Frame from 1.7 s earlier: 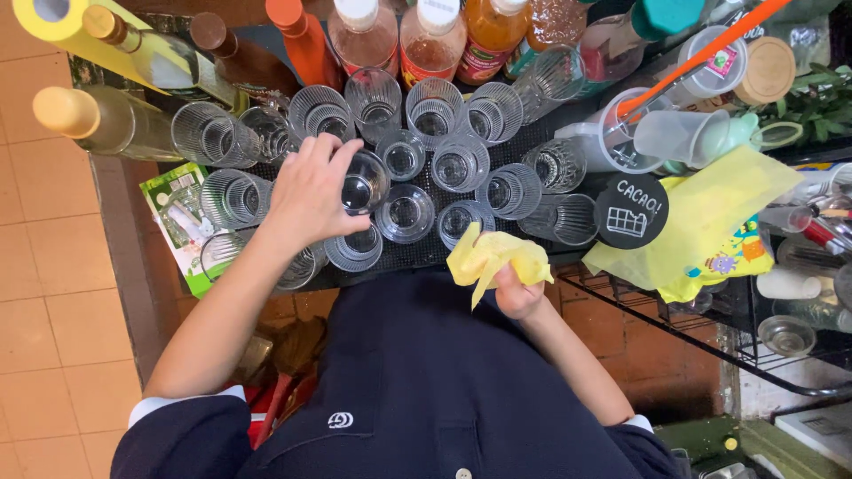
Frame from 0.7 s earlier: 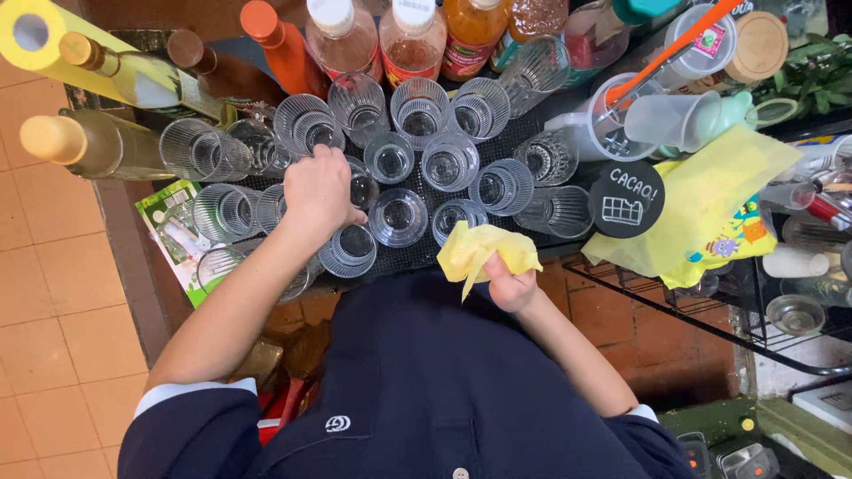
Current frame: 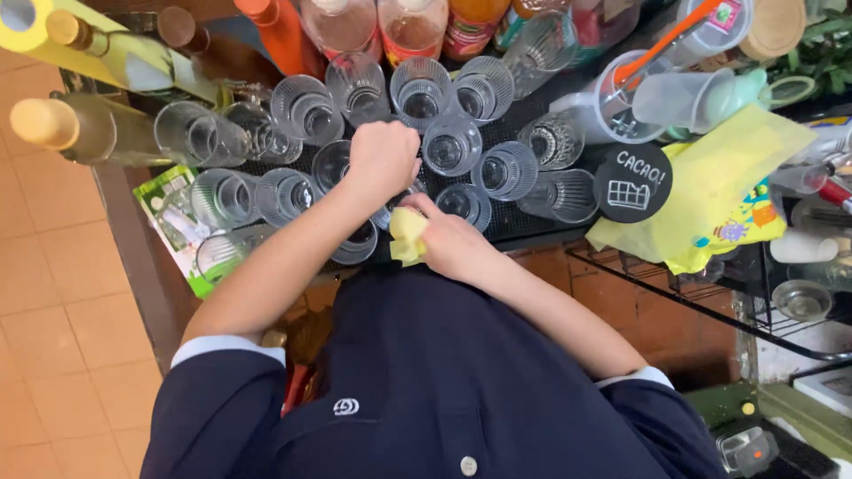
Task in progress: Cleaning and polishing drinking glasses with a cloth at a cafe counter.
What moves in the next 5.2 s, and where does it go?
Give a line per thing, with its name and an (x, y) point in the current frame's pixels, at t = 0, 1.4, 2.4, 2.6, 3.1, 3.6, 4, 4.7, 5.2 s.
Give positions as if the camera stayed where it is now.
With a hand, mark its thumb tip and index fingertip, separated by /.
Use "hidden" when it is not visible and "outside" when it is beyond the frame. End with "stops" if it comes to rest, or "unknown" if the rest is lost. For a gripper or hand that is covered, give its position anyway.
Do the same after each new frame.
yellow cloth: (407, 236) (385, 246) (445, 177) (451, 171) (407, 265) (432, 280) (413, 274) (401, 275) (403, 267)
tall ribbed clear glass: hidden (389, 146) (357, 159) (363, 177) (368, 217) (419, 268) (417, 270) (409, 277) (405, 254)
left hand: (411, 166)/(397, 156) (405, 176)/(387, 175) (314, 159)/(321, 185) (280, 181)/(321, 200) (381, 241)/(351, 152) (435, 249)/(452, 225) (412, 299)/(427, 224) (433, 310)/(435, 233) (427, 276)/(412, 214)
right hand: (418, 250)/(401, 217) (406, 238)/(407, 244) (440, 189)/(429, 170) (456, 178)/(425, 157) (381, 293)/(358, 237) (438, 284)/(433, 282) (433, 296)/(420, 284) (430, 304)/(410, 294) (449, 292)/(409, 284)

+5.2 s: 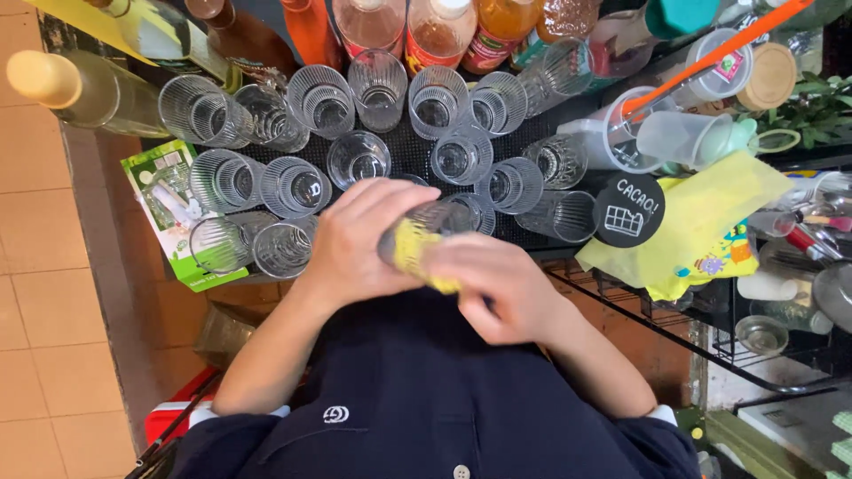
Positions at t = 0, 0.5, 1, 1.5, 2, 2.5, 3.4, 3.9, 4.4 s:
yellow cloth: (421, 253) (439, 289) (423, 276) (408, 263) (404, 267) (422, 281) (444, 206) (441, 189) (443, 193)
tall ribbed clear glass: (426, 239) (448, 273) (438, 262) (427, 257) (417, 263) (410, 259) (430, 141) (423, 121) (433, 123)
left hand: (443, 265)/(437, 200) (454, 281)/(471, 235) (455, 262)/(456, 206) (410, 319)/(410, 189) (395, 287)/(410, 216) (359, 245)/(401, 206) (282, 232)/(239, 188) (269, 258)/(239, 212) (372, 182)/(374, 166)
right hand: (463, 284)/(425, 271) (453, 296)/(442, 302) (434, 265)/(437, 276) (428, 281)/(414, 248) (418, 284)/(400, 258) (452, 293)/(424, 283) (446, 182)/(445, 173) (430, 152)/(439, 147) (437, 155)/(445, 151)

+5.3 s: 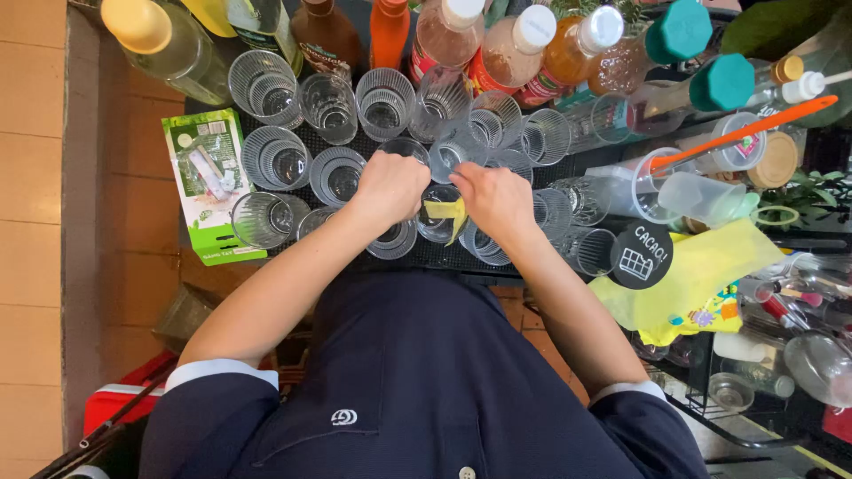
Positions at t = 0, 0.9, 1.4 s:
yellow cloth: (449, 213) (454, 214) (489, 254)
left hand: (408, 193)/(405, 190) (411, 203)/(405, 190) (484, 296)/(505, 274)
right hand: (458, 176)/(459, 175) (457, 189)/(455, 175) (511, 267)/(499, 240)

